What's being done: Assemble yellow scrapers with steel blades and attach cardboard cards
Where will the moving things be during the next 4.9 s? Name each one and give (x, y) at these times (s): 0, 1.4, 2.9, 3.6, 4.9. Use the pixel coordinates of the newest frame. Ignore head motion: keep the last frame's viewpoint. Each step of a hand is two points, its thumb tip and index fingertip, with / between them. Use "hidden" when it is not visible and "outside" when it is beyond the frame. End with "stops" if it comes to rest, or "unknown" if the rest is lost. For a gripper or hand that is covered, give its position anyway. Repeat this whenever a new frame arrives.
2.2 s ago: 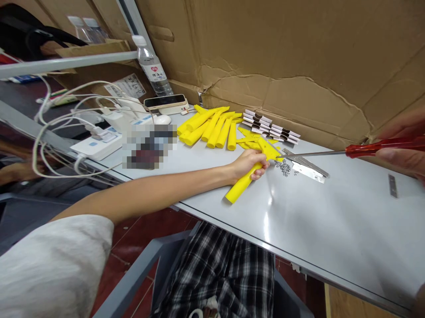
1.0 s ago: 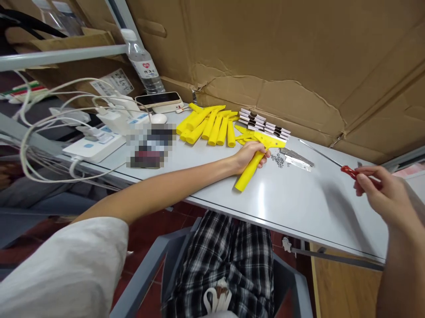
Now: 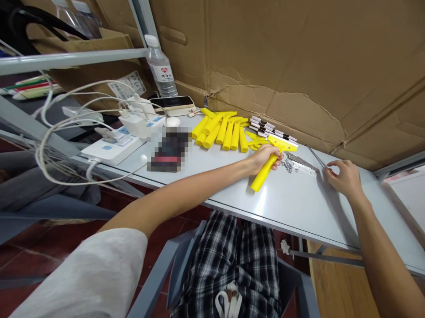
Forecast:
yellow scraper with steel blade: (271, 163) (270, 163) (270, 175) (270, 175) (290, 161)
left hand: (280, 156)/(280, 153) (287, 151)/(282, 150) (288, 169)/(289, 167) (288, 169)/(289, 167) (280, 169)/(295, 167)

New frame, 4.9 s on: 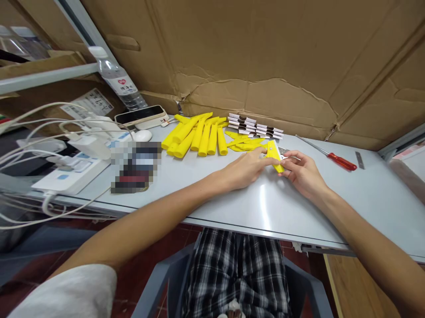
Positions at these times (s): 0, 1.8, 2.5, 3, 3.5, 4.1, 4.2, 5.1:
yellow scraper with steel blade: (272, 156) (255, 164) (258, 164) (266, 183) (265, 183) (265, 182) (265, 181) (264, 177)
left hand: (262, 168)/(279, 162) (268, 156)/(265, 149) (268, 157)/(266, 150) (282, 176)/(277, 171) (281, 176)/(278, 170) (281, 174)/(277, 169) (280, 174)/(276, 169) (278, 170)/(273, 164)
right hand: (278, 163)/(282, 157) (284, 161)/(281, 163) (285, 162)/(284, 164) (285, 166)/(283, 164) (281, 167)/(278, 166) (280, 167)/(279, 166) (280, 166)/(279, 165) (311, 148)/(312, 145)

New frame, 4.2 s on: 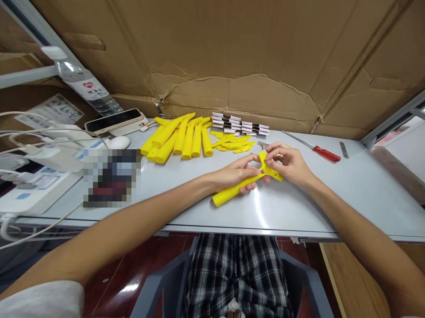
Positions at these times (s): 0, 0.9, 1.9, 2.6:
yellow scraper with steel blade: (252, 179) (250, 175) (246, 167) (245, 170)
red-handled screwdriver: (317, 149) (317, 149) hidden (329, 133)
left hand: (266, 170)/(263, 166) (264, 167)/(259, 161) (257, 157)/(251, 151) (256, 158)/(251, 152)
right hand: (266, 163)/(266, 162) (297, 142)/(298, 139) unknown

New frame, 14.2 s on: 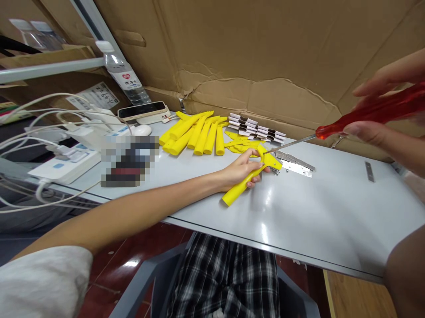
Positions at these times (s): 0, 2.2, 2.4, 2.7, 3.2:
red-handled screwdriver: hidden (326, 135) (343, 132) (343, 152) (325, 157)
left hand: (266, 164)/(259, 158) (262, 162)/(257, 156) (263, 162)/(259, 156) (263, 160)/(262, 152) (260, 157)/(261, 155)

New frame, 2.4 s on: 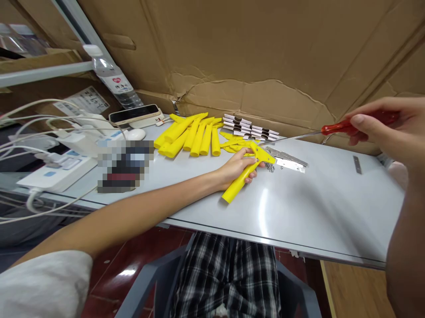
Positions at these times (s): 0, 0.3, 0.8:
red-handled screwdriver: (329, 129) (332, 147) (316, 153)
right hand: (349, 121)/(346, 119) (341, 146)/(340, 147) (321, 156)/(323, 152)

